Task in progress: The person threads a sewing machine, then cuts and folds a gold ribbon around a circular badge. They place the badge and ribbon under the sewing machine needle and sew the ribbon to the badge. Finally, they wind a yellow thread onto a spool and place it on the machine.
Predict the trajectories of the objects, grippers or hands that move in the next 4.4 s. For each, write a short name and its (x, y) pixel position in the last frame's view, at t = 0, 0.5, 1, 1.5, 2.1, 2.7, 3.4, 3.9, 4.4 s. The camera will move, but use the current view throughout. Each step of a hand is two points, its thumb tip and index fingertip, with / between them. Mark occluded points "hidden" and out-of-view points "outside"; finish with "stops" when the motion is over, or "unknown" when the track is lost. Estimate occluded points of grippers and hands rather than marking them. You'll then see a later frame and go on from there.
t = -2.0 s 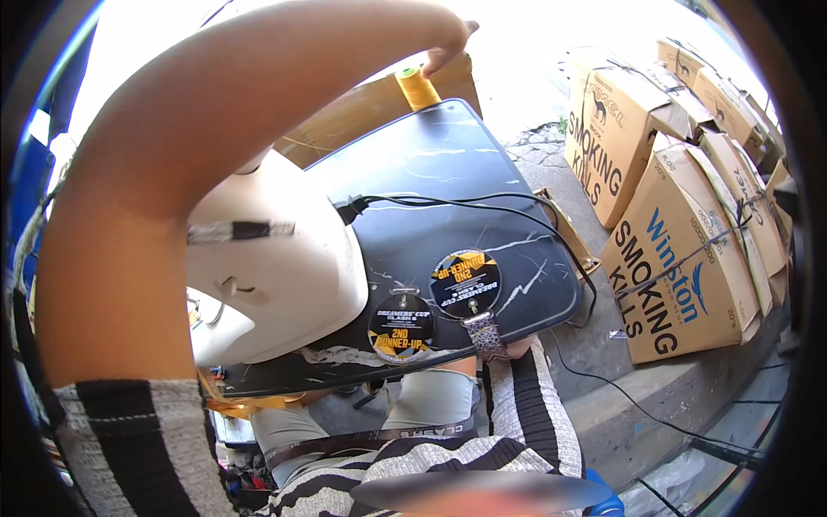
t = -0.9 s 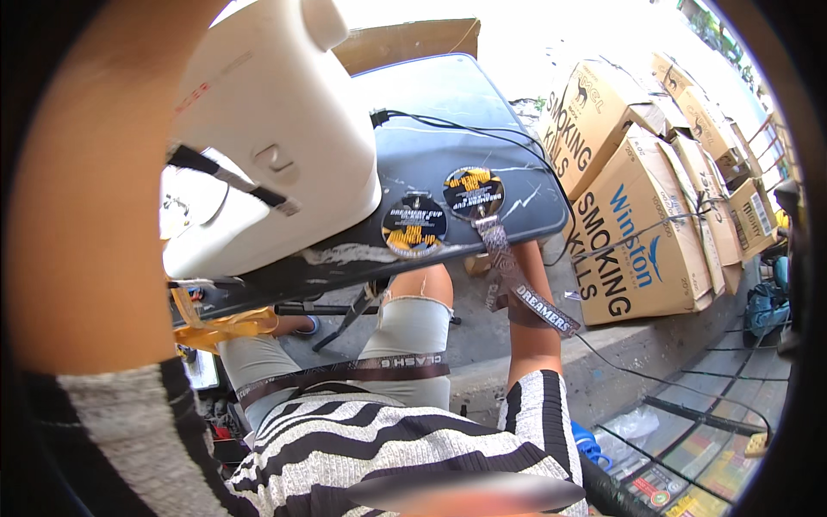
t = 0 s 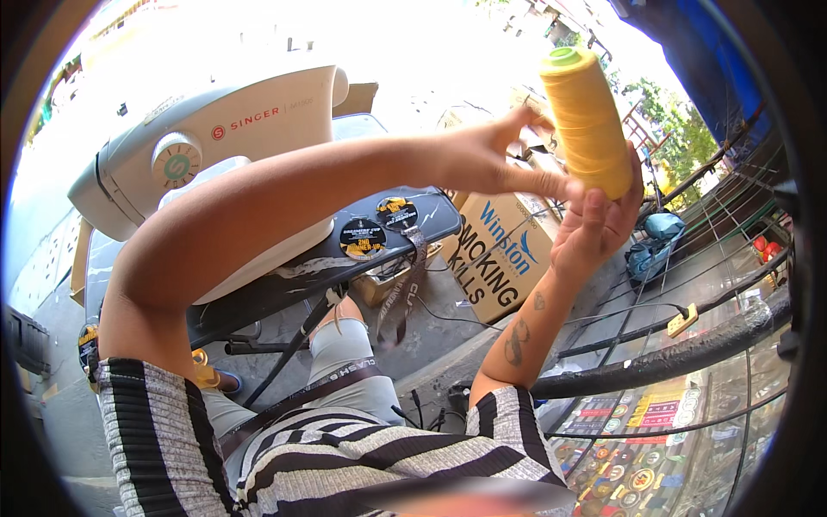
yellow thread cone: (587, 123) (564, 199) (507, 163) (424, 265) (430, 251) (520, 191) (554, 151) (559, 167) (524, 178)
left hand: (572, 196)/(553, 146) (478, 175)/(444, 185) (450, 225)/(415, 225) (429, 217)/(390, 217) (411, 250)/(387, 237) (137, 111)/(134, 113) (143, 108)/(145, 117) (146, 127)/(143, 115) (140, 85)/(154, 92)
right hand: (595, 183)/(632, 147) (607, 207)/(576, 161) (525, 222)/(550, 185) (474, 258)/(493, 209) (439, 240)/(446, 219) (551, 188)/(512, 160) (561, 179)/(567, 151) (562, 192)/(582, 176) (519, 193)/(540, 164)

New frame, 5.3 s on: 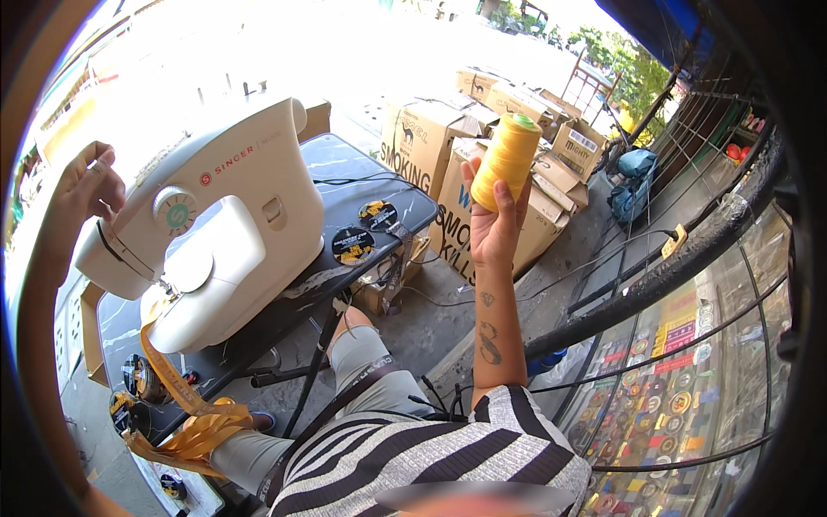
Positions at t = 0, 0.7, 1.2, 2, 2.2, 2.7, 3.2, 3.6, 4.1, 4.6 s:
yellow thread cone: (505, 163) (385, 162) (393, 166) (363, 167) (342, 171) (337, 182) (329, 187) stops
left hand: (113, 148)/(113, 166) (84, 158)/(93, 170) (125, 199)/(120, 199) (90, 171)/(90, 192) (83, 173)/(82, 195) (70, 122)/(86, 123) (108, 88)/(110, 95) (141, 98)/(125, 101) (127, 107)/(115, 127) (110, 173)/(91, 201)
right hand: (496, 180)/(512, 154) (394, 180)/(404, 152) (402, 183)/(413, 154) (370, 184)/(379, 154) (351, 186)/(355, 162) (344, 201)/(344, 174) (315, 83)/(302, 79) (307, 89)/(299, 93) (298, 65)/(297, 70) (274, 77)/(258, 79)

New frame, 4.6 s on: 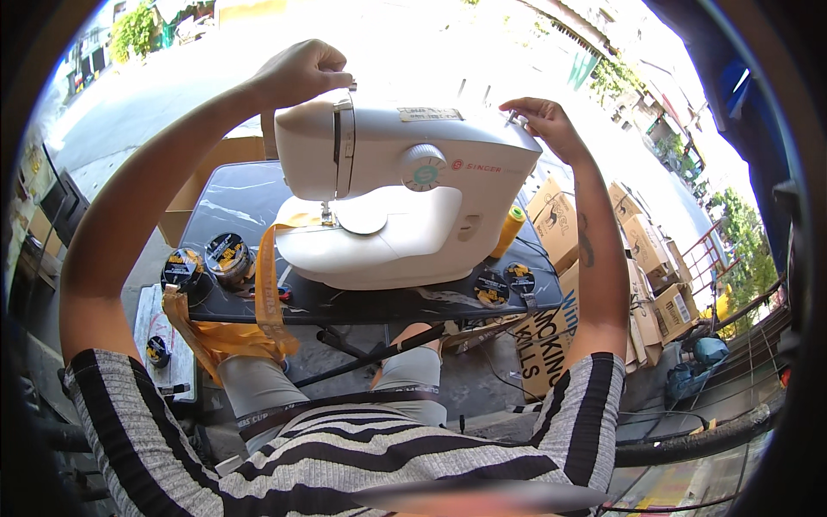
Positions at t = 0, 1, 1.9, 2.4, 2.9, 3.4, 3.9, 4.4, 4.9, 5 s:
left hand: (344, 78)/(310, 84) (332, 78)/(289, 89) (334, 87)/(304, 85) (329, 80)/(302, 90) (305, 128)/(284, 149) (328, 192)/(320, 204) (348, 242)/(338, 250) (360, 258)/(350, 263) (361, 267)/(358, 265) (356, 268)/(352, 267)
right hand: (516, 115)/(502, 107) (503, 99)/(494, 94) (506, 103)/(492, 94) (508, 106)/(494, 96) (526, 111)/(512, 104) (527, 211)/(529, 193) (489, 238)/(506, 214) (528, 225)/(556, 211) (351, 218)/(329, 216) (344, 203)/(318, 205)

